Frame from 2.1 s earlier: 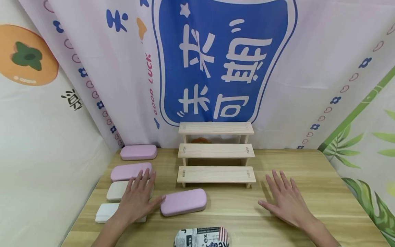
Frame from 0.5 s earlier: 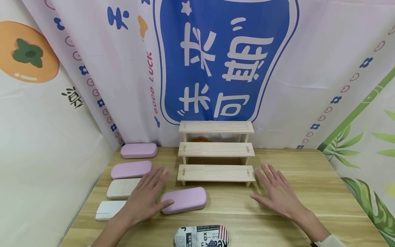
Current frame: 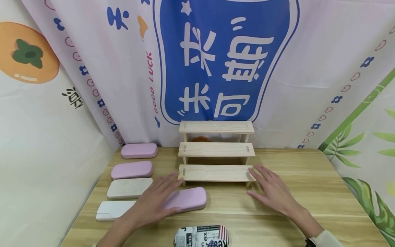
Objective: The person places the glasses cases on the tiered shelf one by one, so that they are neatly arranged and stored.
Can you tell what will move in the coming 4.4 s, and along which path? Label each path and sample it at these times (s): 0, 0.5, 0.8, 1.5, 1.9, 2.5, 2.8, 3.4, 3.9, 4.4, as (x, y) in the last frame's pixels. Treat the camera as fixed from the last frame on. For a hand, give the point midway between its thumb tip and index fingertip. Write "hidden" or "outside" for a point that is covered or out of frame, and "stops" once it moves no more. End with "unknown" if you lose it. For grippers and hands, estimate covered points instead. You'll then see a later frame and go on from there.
newspaper-print glasses case: (201, 237) (201, 237) (201, 237) (201, 237) (201, 237) (201, 237) (201, 238) (202, 237) (203, 231) (205, 219)
left hand: (177, 194) (188, 207) (193, 216) (198, 229) (199, 233) (196, 237) (195, 239) (193, 234) (193, 229) (194, 217)

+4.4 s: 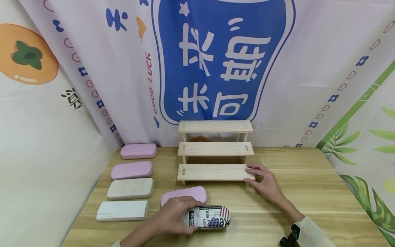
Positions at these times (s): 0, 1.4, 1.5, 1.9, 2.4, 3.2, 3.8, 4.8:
newspaper-print glasses case: (205, 218) (213, 180) (213, 177) (215, 164) (218, 151) (224, 135) (229, 129) (234, 126)
left hand: (194, 216) (201, 180) (201, 177) (203, 165) (205, 152) (213, 136) (218, 130) (223, 126)

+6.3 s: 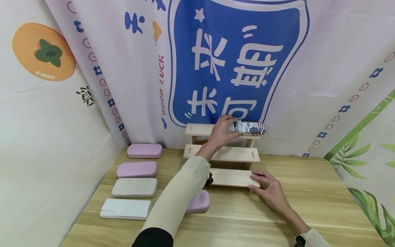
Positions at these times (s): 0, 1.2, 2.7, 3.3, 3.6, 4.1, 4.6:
left hand: (234, 127) (233, 128) (196, 168) (185, 182) (183, 190) (179, 196) (179, 199)

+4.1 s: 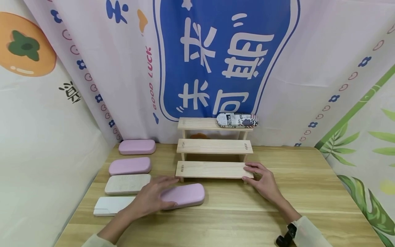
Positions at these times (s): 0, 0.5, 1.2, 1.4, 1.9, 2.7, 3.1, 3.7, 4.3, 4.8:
pink glasses case: (182, 196) (182, 196) (182, 195) (182, 195) (182, 196) (183, 197) (184, 195) (187, 189) (187, 174) (187, 160)
left hand: (173, 192) (173, 195) (174, 196) (174, 196) (174, 196) (175, 196) (176, 195) (178, 189) (178, 174) (177, 160)

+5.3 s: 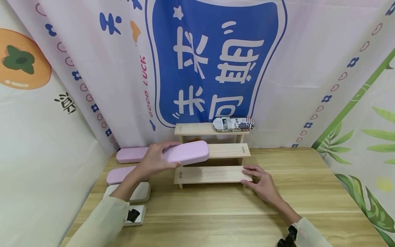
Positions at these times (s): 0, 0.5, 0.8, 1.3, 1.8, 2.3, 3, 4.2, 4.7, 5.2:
pink glasses case: (186, 153) (185, 144) (186, 139) (188, 133) (191, 129) (192, 127) stops
left hand: (175, 155) (175, 145) (175, 140) (178, 134) (181, 131) (181, 128) (181, 127) (183, 125) (182, 125) (177, 127)

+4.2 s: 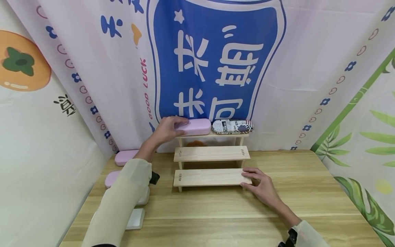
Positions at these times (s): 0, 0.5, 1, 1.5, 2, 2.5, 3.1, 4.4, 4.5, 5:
left hand: (182, 127) (182, 127) (177, 129) (169, 136) (159, 148) (149, 162) (138, 178) (119, 209) (118, 211) (118, 216)

